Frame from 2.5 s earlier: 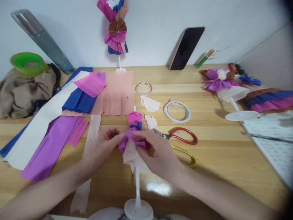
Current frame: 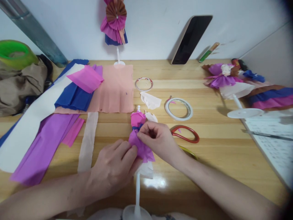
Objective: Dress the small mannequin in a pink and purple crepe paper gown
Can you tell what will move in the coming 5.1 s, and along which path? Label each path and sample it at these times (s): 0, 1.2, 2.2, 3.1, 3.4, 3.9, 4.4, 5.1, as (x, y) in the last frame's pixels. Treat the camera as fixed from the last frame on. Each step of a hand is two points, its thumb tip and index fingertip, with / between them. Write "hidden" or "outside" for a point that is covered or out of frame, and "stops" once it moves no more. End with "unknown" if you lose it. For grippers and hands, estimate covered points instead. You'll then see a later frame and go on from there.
left hand: (137, 153)/(137, 158) (135, 164)/(141, 171) (132, 144)/(141, 136) (130, 147)/(127, 161) (124, 144)/(123, 157) (134, 158)/(137, 142) (140, 162)/(143, 144) (150, 172)/(145, 149)
right hand: (139, 134)/(143, 139) (143, 132)/(148, 137) (143, 130)/(149, 135) (141, 159)/(144, 154) (153, 145)/(153, 152) (151, 142)/(155, 145) (145, 138)/(146, 141) (144, 137)/(147, 143)

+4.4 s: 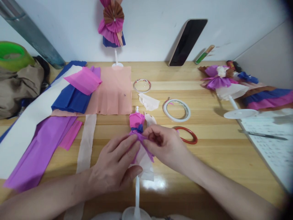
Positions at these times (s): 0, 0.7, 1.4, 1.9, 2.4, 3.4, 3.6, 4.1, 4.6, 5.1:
small mannequin in a pink and purple crepe paper gown with a blue sash: (138, 144) (139, 142) (138, 144) (139, 144) (138, 146) (139, 145) (138, 144) (135, 145) (131, 144) (131, 145)
left hand: (139, 165)/(142, 146) (149, 175)/(144, 152) (130, 154)/(135, 151) (136, 139)/(128, 140) (132, 136)/(125, 145) (123, 159)/(122, 168) (121, 157)/(117, 165) (120, 157)/(117, 169) (117, 153)/(117, 168) (121, 158)/(122, 170)
right hand: (144, 140)/(145, 143) (143, 140)/(146, 145) (142, 152)/(136, 154) (146, 170)/(138, 173) (144, 158)/(147, 162) (157, 161)/(157, 166) (154, 163)/(153, 168) (151, 159)/(149, 163) (148, 154)/(150, 162) (138, 160)/(138, 167)

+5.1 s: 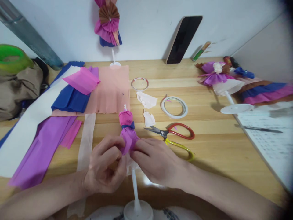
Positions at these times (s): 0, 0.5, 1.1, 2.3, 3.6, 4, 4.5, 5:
small mannequin in a pink and purple crepe paper gown with a blue sash: (129, 141) (129, 141) (130, 142) (128, 141) (122, 127) stops
left hand: (120, 153)/(121, 165) (127, 156)/(126, 171) (125, 155)/(129, 161) (117, 126)/(119, 130) (118, 102)/(124, 113) (114, 103)/(121, 111) stops
right hand: (136, 155)/(137, 162) (143, 150)/(138, 152) (142, 138)/(133, 138) (140, 134)/(134, 131) (139, 142)/(133, 128) (142, 140)/(139, 132) (144, 139)/(139, 139) (150, 141)/(156, 150)

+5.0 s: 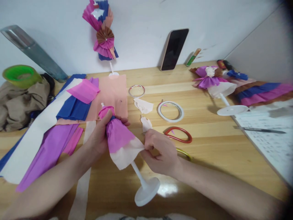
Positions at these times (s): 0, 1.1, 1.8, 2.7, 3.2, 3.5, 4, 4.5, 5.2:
small mannequin in a pink and purple crepe paper gown with a blue sash: (119, 134) (123, 135) (121, 135) (124, 135) (129, 147) (123, 140) (103, 102) (107, 105) (118, 112)
left hand: (112, 110)/(118, 118) (119, 110)/(120, 116) (119, 111)/(121, 118) (114, 109)/(120, 113) (128, 118)/(133, 117) (127, 108)/(132, 112) (96, 72)/(106, 75) (90, 74)/(102, 73) (104, 86)/(109, 84)
right hand: (145, 146)/(150, 154) (140, 139)/(128, 130) (143, 141)/(130, 132) (149, 145)/(138, 132) (130, 140)/(132, 141) (125, 146)/(122, 136) (141, 121)/(140, 119) (135, 129)/(131, 121) (124, 139)/(121, 133)

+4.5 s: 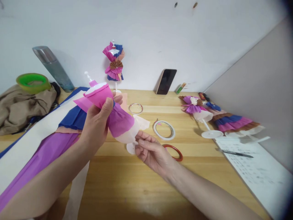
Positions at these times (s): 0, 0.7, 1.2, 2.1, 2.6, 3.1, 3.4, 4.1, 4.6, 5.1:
small mannequin in a pink and purple crepe paper gown with a blue sash: (118, 119) (125, 126) (126, 123) (125, 130) (129, 131) (131, 131) (128, 127) stops
left hand: (112, 96)/(117, 94) (119, 105)/(120, 102) (129, 112)/(128, 107) (131, 112)/(132, 118) (130, 117)/(133, 124) (131, 117)/(139, 124) (128, 115)/(137, 121) (131, 114)/(138, 121) (130, 114)/(133, 118) (127, 113)/(129, 119)
right hand: (138, 142)/(134, 135) (129, 150)/(125, 145) (137, 147)/(133, 139) (155, 131)/(152, 123) (139, 142)/(135, 132) (135, 142)/(141, 152) (136, 142)/(146, 155) (137, 143)/(142, 153) (135, 143)/(139, 153) (141, 137)/(146, 140)

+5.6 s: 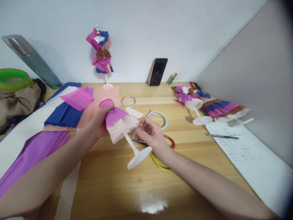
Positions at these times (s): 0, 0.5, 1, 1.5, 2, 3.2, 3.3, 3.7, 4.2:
small mannequin in a pink and purple crepe paper gown with a blue sash: (116, 117) (121, 124) (123, 125) (120, 127) (119, 127) (119, 120) (119, 120) (117, 119) (122, 122)
left hand: (116, 105)/(120, 108) (122, 106)/(123, 110) (122, 107)/(124, 110) (120, 106)/(123, 109) (117, 104)/(122, 109) (112, 101)/(122, 101) (112, 100)/(121, 100) (109, 98)/(116, 97) (121, 111)/(122, 102)
right hand: (133, 130)/(136, 130) (137, 130)/(130, 123) (139, 129)/(132, 117) (139, 135)/(129, 132) (143, 143)/(133, 136) (134, 133)/(134, 131) (134, 133)/(133, 129) (130, 136)/(134, 140) (136, 136)/(140, 136)

